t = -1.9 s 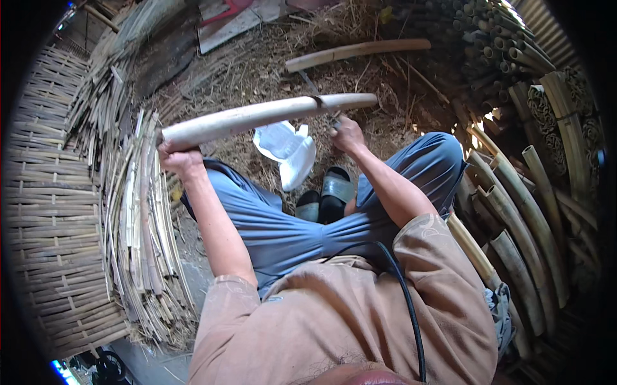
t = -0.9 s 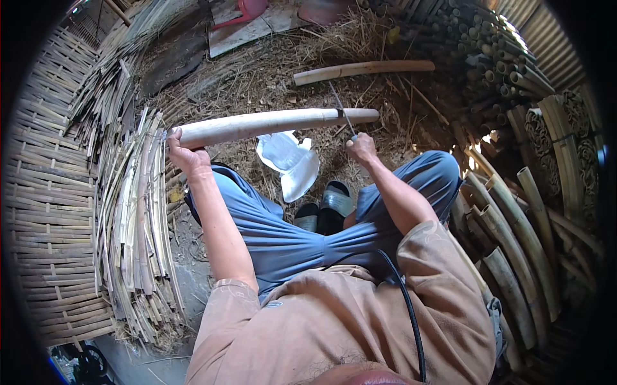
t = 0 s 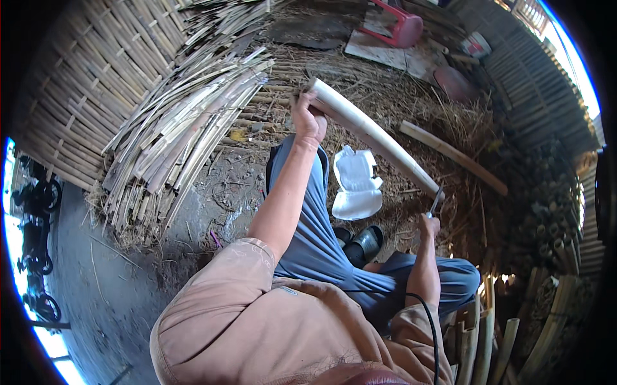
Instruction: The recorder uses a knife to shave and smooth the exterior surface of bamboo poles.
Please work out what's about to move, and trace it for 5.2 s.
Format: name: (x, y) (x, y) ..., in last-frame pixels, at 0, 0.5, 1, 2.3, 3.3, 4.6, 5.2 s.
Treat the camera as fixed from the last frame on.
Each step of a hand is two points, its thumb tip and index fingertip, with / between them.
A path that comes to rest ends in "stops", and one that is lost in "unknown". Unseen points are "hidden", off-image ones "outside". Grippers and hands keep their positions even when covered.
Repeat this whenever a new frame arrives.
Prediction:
long steel knife: (436, 202) (437, 207) (437, 207) (437, 209) (396, 174) (441, 200) (480, 192)
pale shaved bamboo pole: (376, 138) (385, 137) (386, 137) (386, 141) (366, 149) (366, 148) (455, 178)
left hand: (314, 94)/(306, 87) (337, 105)/(329, 79) (333, 110)/(331, 79) (330, 116)/(333, 82) (305, 90)/(309, 86) (306, 89)/(311, 85) (443, 156)/(441, 142)
right hand: (422, 216)/(427, 222) (422, 217)/(426, 223) (423, 217)/(427, 224) (423, 217)/(426, 224) (394, 199)/(398, 198) (424, 210)/(424, 217) (449, 200)/(447, 204)

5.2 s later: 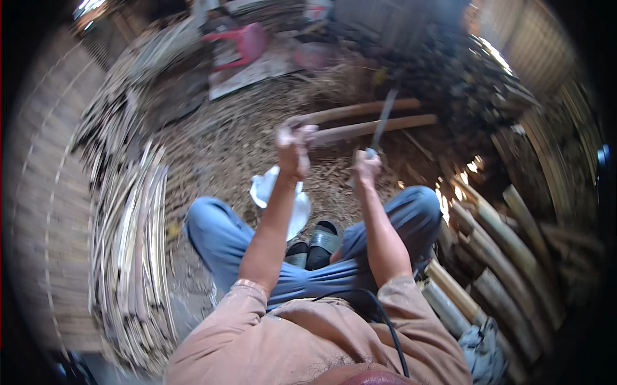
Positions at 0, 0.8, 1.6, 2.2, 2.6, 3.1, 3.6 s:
long steel knife: (382, 125) (392, 105) (489, 188) (457, 133) (271, 80) (274, 108) (323, 156)
pale shaved bamboo pole: (364, 129) (378, 115) stops
yellow-green bamboo pole: (525, 258) (525, 258) (533, 272) (522, 225) (336, 125) (243, 143) (262, 150)
left hand: (309, 130)/(303, 119) (307, 180)/(311, 154) (295, 177)/(294, 168) (310, 157)/(306, 146) (304, 108)/(299, 96) (210, 132)/(201, 133) (204, 139)/(200, 140)
right hand: (360, 153)/(362, 157) (375, 132)/(378, 135) (492, 225)/(498, 215) (485, 168)/(488, 157) (327, 112)/(332, 88) (296, 143)/(305, 137) (327, 184)/(336, 180)

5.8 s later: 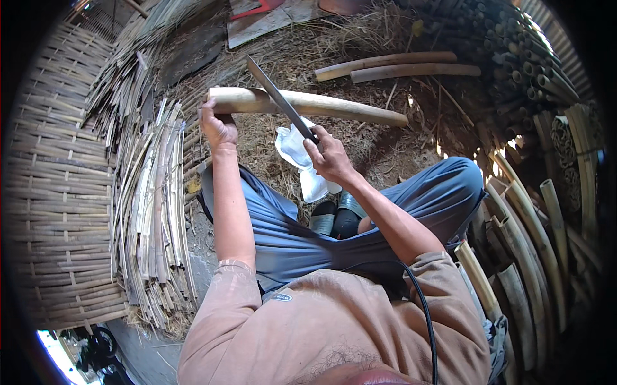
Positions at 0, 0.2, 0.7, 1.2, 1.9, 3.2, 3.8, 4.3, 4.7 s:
long steel knife: (284, 104) (335, 111) (298, 107) (338, 117) (262, 113) (266, 115) (350, 113) (281, 112) (281, 113)
left hand: (213, 100)/(211, 97) (214, 98)/(212, 97) (200, 110)/(214, 98) (205, 111)/(214, 98) (205, 108)/(217, 99) (209, 101)/(221, 98) (224, 94)/(220, 96) (208, 108)/(212, 101) (211, 107)/(216, 99)
right hand: (310, 144)/(313, 135) (339, 133)/(336, 137) (303, 135)/(302, 140) (323, 130)/(321, 136) (281, 144)/(281, 146) (286, 137)/(286, 143) (344, 127)/(345, 131) (290, 142)/(290, 141) (295, 142)/(297, 144)

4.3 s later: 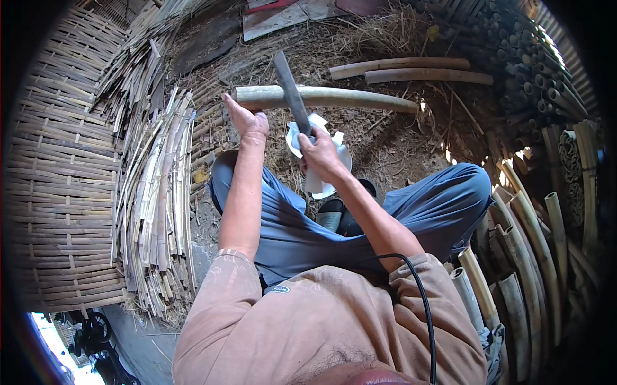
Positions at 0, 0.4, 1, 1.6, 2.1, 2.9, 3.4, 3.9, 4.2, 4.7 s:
long steel knife: (296, 106) (296, 107) (311, 108) (347, 112) (316, 106) (344, 110) (317, 106) (300, 110) (343, 109) (325, 106)
left hand: (222, 97)/(226, 92) (225, 97)/(230, 90) (222, 106)/(232, 105) (232, 93)/(232, 100) (235, 92)/(233, 103) (233, 94)/(238, 93) (239, 88)/(245, 95) (240, 89)/(241, 98) (241, 90)/(243, 94) (245, 90)/(246, 92)
right hand: (303, 137)/(304, 136) (308, 138)/(310, 139) (314, 139)/(315, 139) (331, 130)/(331, 134) (316, 132)/(317, 135) (330, 128)/(330, 132) (318, 134)/(320, 136) (310, 141)/(312, 141) (332, 131)/(332, 136) (325, 133)/(325, 136)

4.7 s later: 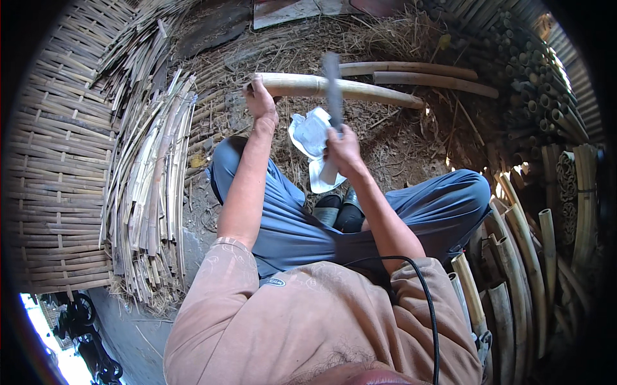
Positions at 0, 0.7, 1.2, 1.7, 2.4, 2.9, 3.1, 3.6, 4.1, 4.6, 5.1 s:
long steel knife: (335, 101) (351, 107) (366, 113) (348, 108) (354, 106) (363, 114) (315, 103) (317, 105) (323, 102) (327, 102) (351, 103)
left hand: (255, 76)/(255, 79) (257, 76)/(258, 90) (257, 74)/(257, 82) (252, 80)/(264, 80) (251, 82)/(260, 81) (253, 82)/(257, 84) (267, 79)/(274, 83) (269, 81)/(273, 82) (271, 79)/(277, 85) stops
right hand: (332, 128)/(331, 130) (339, 126)/(338, 129) (347, 125)/(345, 129) (337, 127)/(334, 130) (346, 122)/(344, 128) (346, 123)/(343, 128) (325, 130)/(325, 134) (325, 129)/(325, 134) (330, 127)/(329, 131) (331, 130)/(330, 134) (346, 123)/(346, 127)

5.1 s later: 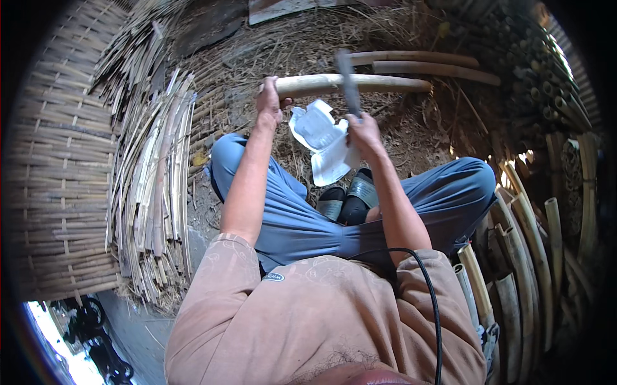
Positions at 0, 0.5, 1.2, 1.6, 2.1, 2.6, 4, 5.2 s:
long steel knife: (351, 93) (360, 95) (333, 81) (328, 83) (351, 83) (331, 81) (333, 82) (437, 88)
yellow-green bamboo pole: (349, 83) (351, 83) (354, 81) (354, 81) (355, 82) (357, 81) (357, 83) (466, 93)
left hand: (270, 75)/(278, 81) (275, 73)/(281, 84) (276, 70)/(285, 81) (276, 71)/(284, 82) (276, 73)/(285, 86) (276, 72)/(287, 85) (276, 75)/(290, 90) (328, 93)/(325, 86)
right hand: (346, 114)/(347, 119) (353, 114)/(352, 118) (341, 126)/(346, 105) (339, 125)/(343, 106) (345, 119)/(351, 101) (337, 124)/(341, 105) (346, 126)/(351, 108) (426, 90)/(434, 93)

